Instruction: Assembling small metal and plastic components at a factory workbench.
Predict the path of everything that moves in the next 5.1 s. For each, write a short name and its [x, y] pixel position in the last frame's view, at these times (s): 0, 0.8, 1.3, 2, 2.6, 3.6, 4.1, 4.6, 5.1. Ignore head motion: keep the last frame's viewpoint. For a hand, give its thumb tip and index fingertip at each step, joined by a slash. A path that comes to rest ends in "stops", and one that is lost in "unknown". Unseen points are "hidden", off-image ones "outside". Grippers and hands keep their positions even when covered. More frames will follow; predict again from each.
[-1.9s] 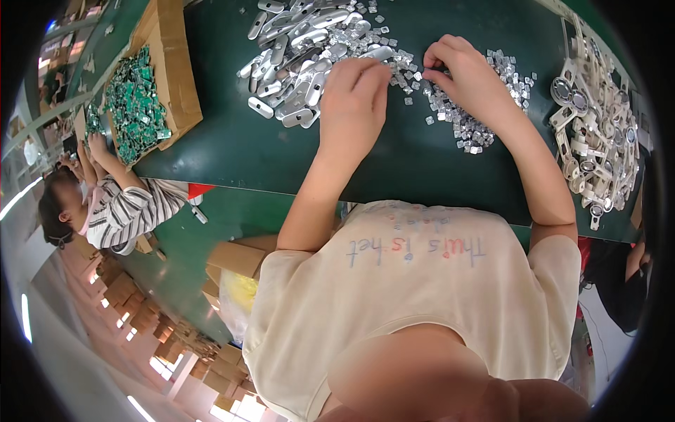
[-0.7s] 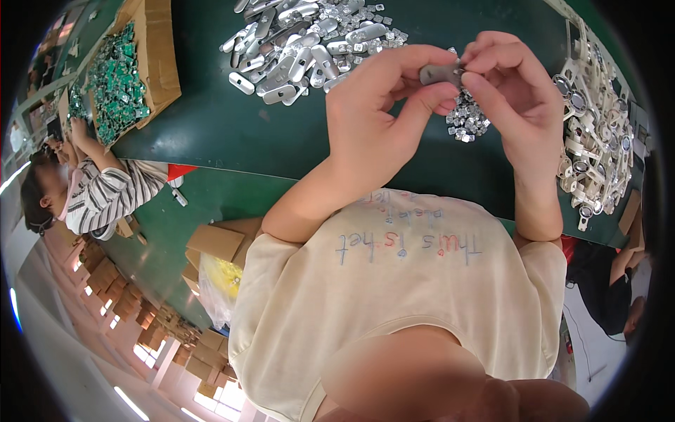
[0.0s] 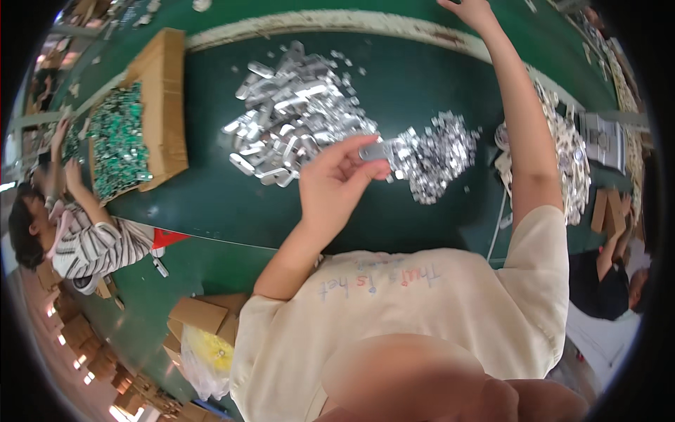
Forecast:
silver oval plate: [376, 151] [397, 140] [434, 169] hidden hidden hidden hidden hidden hidden
cream plastic housing with wires: hidden [452, 136] [444, 170] [434, 172] hidden hidden hidden hidden hidden
silver oval plate: hidden hidden hidden hidden hidden [371, 140] [414, 138] [427, 157] [430, 163]
left hand: [377, 163]/[374, 137] [396, 158]/[392, 126] [417, 184]/[418, 149] [400, 166]/[396, 153] [338, 131]/[340, 126] [364, 128]/[363, 120] [409, 150]/[400, 123] [419, 168]/[414, 140] [418, 173]/[418, 149]
right hand: [448, 1]/outside [446, 150]/[467, 112] [439, 185]/[455, 153] [431, 175]/[441, 161] outside [426, 129]/[424, 125] [446, 152]/[443, 135] [452, 159]/[438, 142] [450, 167]/[455, 154]

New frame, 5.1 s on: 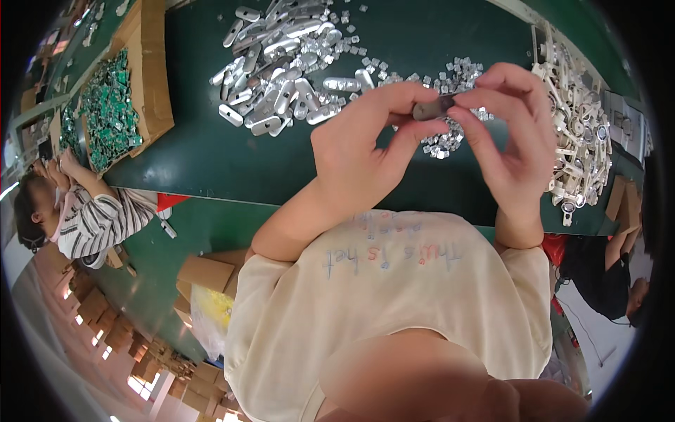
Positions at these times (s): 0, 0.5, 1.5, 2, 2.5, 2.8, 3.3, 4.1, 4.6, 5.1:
silver oval plate: [435, 107] [433, 105] [433, 111] [387, 67] [389, 79] [392, 68] [383, 73] [436, 104] [426, 105] hidden
cream plastic housing with wires: hidden hidden hidden hidden outside outside outside [444, 106] [438, 113] [431, 113]
left hand: [420, 119]/[419, 89] [425, 118]/[418, 90] [425, 122]/[420, 91] [377, 84]/[368, 58] [383, 92]/[374, 72] [387, 83]/[377, 61] [377, 95]/[363, 63] [407, 121]/[406, 77] [411, 111]/[405, 79] [389, 103]/[384, 88]
right hand: [460, 114]/[467, 97] [451, 119]/[458, 105] [457, 114]/[451, 85] outside outside outside outside [455, 128]/[455, 89] [447, 128]/[444, 92] [432, 119]/[441, 97]

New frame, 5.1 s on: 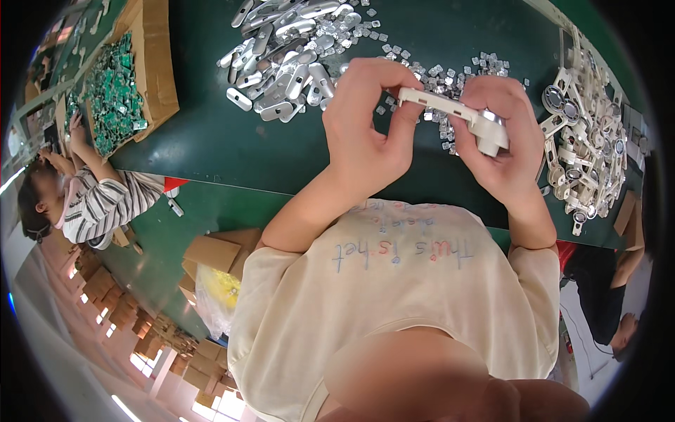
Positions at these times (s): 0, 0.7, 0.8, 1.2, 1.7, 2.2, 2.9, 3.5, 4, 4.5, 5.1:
silver oval plate: hidden hidden hidden hidden hidden hidden [459, 90] [434, 80] [415, 61] [434, 84] [436, 89]
small square silver button: hidden hidden hidden hidden hidden hidden [487, 89] [437, 83] [429, 61] [442, 86] hidden
left hand: [412, 97]/[408, 81] [75, 241]/[194, 11] unknown
right hand: [457, 118]/[471, 97] outside [545, 53]/[534, 37] [408, 55]/[398, 38] [409, 46]/[407, 33] [425, 59]/[418, 47] [491, 100]/[484, 72] [477, 97]/[473, 72] [462, 88]/[454, 78] [469, 104]/[461, 87] [455, 103]/[450, 79]

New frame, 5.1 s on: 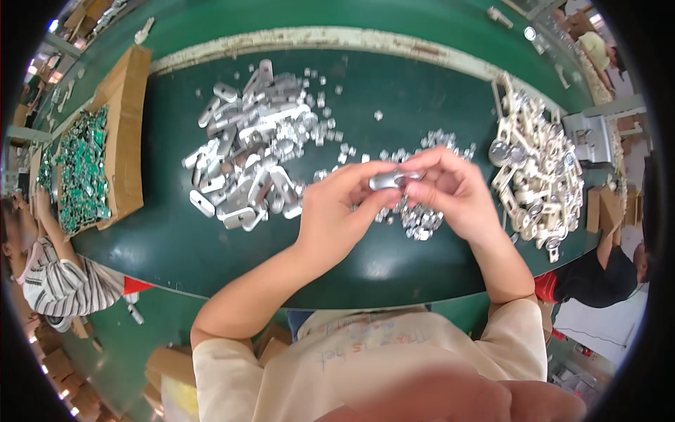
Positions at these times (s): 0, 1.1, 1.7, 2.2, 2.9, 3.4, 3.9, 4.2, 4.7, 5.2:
silver oval plate: [394, 179] [367, 163] [393, 176] [421, 198] [411, 204] hidden hidden hidden hidden hidden
cream plastic housing with wires: hidden [479, 23] [449, 184] [432, 200] [421, 206] [421, 203] hidden hidden hidden hidden
silver oval plate: hidden hidden hidden hidden hidden hidden [331, 181] [339, 178] [366, 155] [372, 144]
left hand: [392, 193]/[393, 167] [365, 177]/[362, 155] [393, 198]/[395, 162] [400, 214]/[406, 174] [396, 204]/[393, 178] [385, 193]/[383, 179] [291, 178]/[294, 170] [325, 176]/[325, 161] [359, 149]/[357, 138] [368, 143]/[370, 128]
right hand: [415, 188]/[406, 166] [471, 11]/[472, 0] [447, 208]/[458, 162] [433, 218]/[443, 181] [424, 223]/[432, 183] [419, 216]/[425, 191] [402, 4]/[399, 2] [363, 165]/[354, 156] [378, 158]/[373, 146] [394, 154]/[393, 141]

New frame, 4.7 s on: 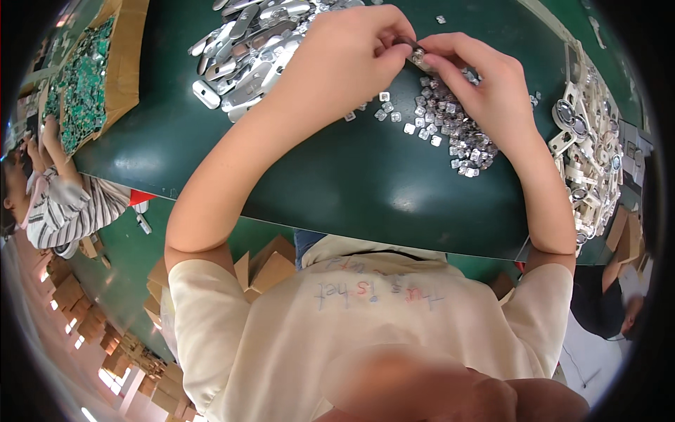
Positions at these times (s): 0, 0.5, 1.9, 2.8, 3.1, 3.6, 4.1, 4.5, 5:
silver oval plate: [420, 56] [432, 40] [457, 66] [429, 67] [434, 73] [415, 51] [430, 56] [443, 65] [471, 113]
cream plastic housing with wires: hidden hidden hidden hidden hidden hidden outside outside [487, 120]
small square silver button: hidden [445, 46] [466, 67] [420, 68] [437, 76] [423, 53] [437, 58] [449, 68] hidden
left hand: [411, 48]/[410, 36] [425, 42]/[429, 28] [438, 72]/[449, 44] [409, 81]/[407, 47] [424, 90]/[424, 62] [409, 72]/[409, 43] [429, 79]/[420, 51] [431, 89]/[433, 48] [442, 127]/[456, 87]
right hand: [433, 65]/[429, 49] [459, 60]/[462, 42] [499, 85]/[502, 56] [549, 175]/[557, 148] [598, 100]/[610, 89] unknown

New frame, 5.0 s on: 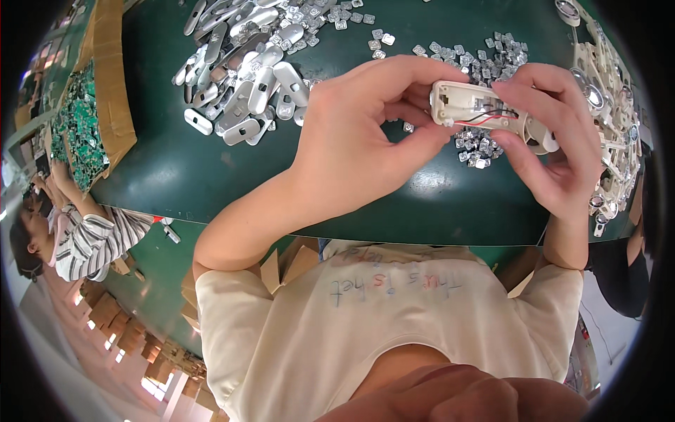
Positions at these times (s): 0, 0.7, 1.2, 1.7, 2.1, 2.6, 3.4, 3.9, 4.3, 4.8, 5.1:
cream plastic housing with wires: [491, 112] [484, 121] [475, 107] hidden hidden hidden hidden hidden hidden hidden hidden
silver oval plate: hidden hidden hidden hidden [328, 35] [404, 36] [443, 77] [393, 34] [382, 32] [422, 55] [462, 85]
cream plastic housing with wires: hidden hidden hidden hidden hidden hidden hidden hidden hidden [496, 47] [474, 88]
small square silver button: hidden hidden hidden outside outside [492, 27] [454, 70] [393, 28] [379, 24] [428, 50] [468, 83]
left hand: [441, 125]/[452, 76] [434, 115]/[443, 71] [419, 95]/[418, 76] [295, 81]/[271, 84] [324, 49]/[314, 37] [384, 42]/[389, 25] [438, 105]/[435, 56] [403, 56]/[390, 27] [387, 52]/[375, 25] [418, 83]/[414, 38] [435, 107]/[438, 57]
right hand: [506, 137]/[508, 90] [484, 150]/[495, 93] [474, 112]/[483, 79] unknown

